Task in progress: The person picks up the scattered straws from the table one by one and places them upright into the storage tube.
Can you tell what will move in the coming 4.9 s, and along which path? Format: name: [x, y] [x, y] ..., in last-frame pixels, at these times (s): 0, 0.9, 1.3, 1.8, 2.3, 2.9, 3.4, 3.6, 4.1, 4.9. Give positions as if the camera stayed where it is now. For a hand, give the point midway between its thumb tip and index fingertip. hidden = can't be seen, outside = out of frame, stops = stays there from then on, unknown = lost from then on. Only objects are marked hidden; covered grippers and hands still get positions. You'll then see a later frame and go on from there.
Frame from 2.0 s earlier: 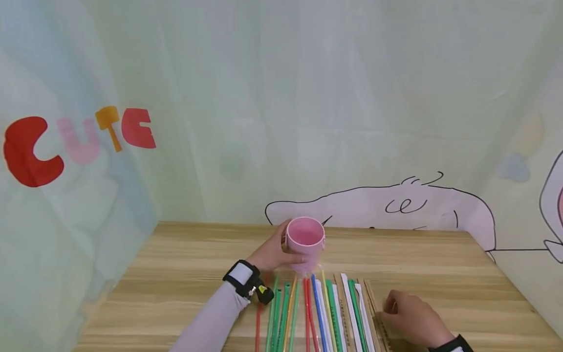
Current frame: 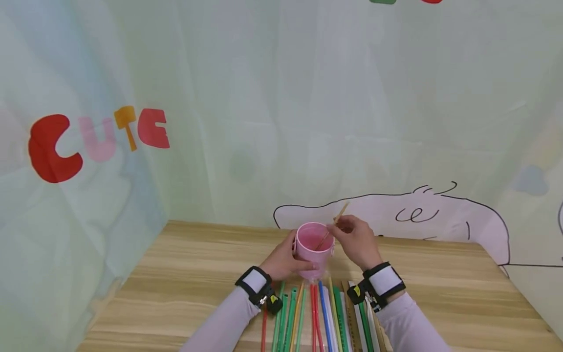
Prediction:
red straw: [264, 325] [264, 325] [264, 325] [264, 325] [264, 325] [266, 313] [252, 285] [259, 258] [274, 194] [291, 219]
left hand: [303, 245] [303, 245] [302, 245] [292, 241] [262, 285] [259, 302] [246, 255] [250, 226] [260, 187] [288, 219]
right hand: [321, 222] [314, 236] [303, 238] stops

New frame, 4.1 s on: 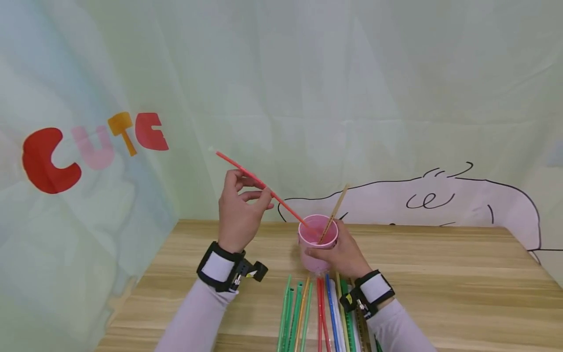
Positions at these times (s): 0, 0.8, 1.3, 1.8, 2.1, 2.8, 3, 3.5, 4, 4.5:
red straw: [267, 191] [291, 214] stops
wide brown paper-wrapped straw: hidden hidden hidden hidden hidden hidden hidden [388, 330] [388, 327] [404, 310]
left hand: [253, 184] [289, 214] [291, 224] [310, 231] stops
right hand: [304, 233] [304, 233] [304, 233] [309, 235] [308, 235] [306, 237] [325, 239] [367, 291] [375, 317] [386, 290]

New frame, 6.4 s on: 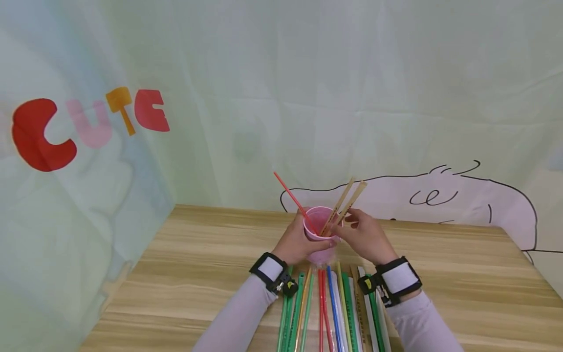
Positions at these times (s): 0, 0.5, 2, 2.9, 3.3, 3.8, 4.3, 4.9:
light green straw: [283, 313] [283, 313] [283, 313] [268, 295] [261, 237] [279, 187] [295, 208] [294, 207]
left hand: [316, 224] [313, 225] [277, 262] [263, 261] [242, 201] [256, 170] [282, 202] [296, 230]
right hand: [326, 217] [314, 224] [307, 224] stops

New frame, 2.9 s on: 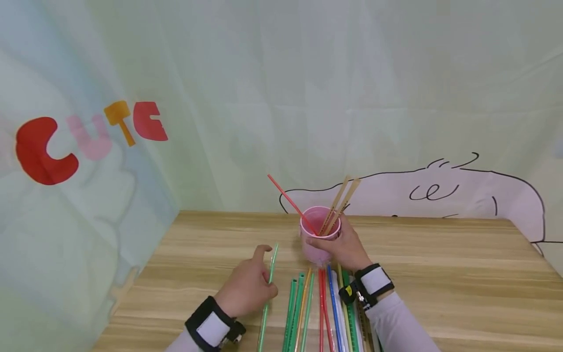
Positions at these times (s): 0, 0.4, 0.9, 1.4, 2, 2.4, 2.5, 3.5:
light green straw: [267, 296] [256, 239] [271, 189] [292, 209] stops
left hand: [262, 263] [236, 204] [247, 173] [277, 204] [294, 231] [311, 227] stops

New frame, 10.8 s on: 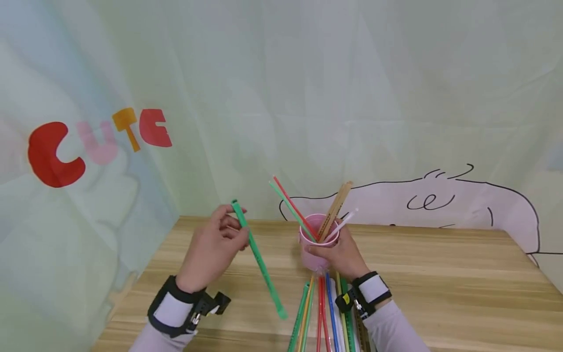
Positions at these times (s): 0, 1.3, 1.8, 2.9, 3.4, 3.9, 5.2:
green paper-wrapped straw: [259, 259] [297, 232] stops
green paper-wrapped straw: hidden hidden hidden hidden [370, 321] [370, 321] [386, 301]
left hand: [239, 221] [275, 224] [301, 237] [308, 233] stops
right hand: [301, 233] [301, 233] [299, 233] [300, 232] [315, 238] [356, 286] [374, 284]

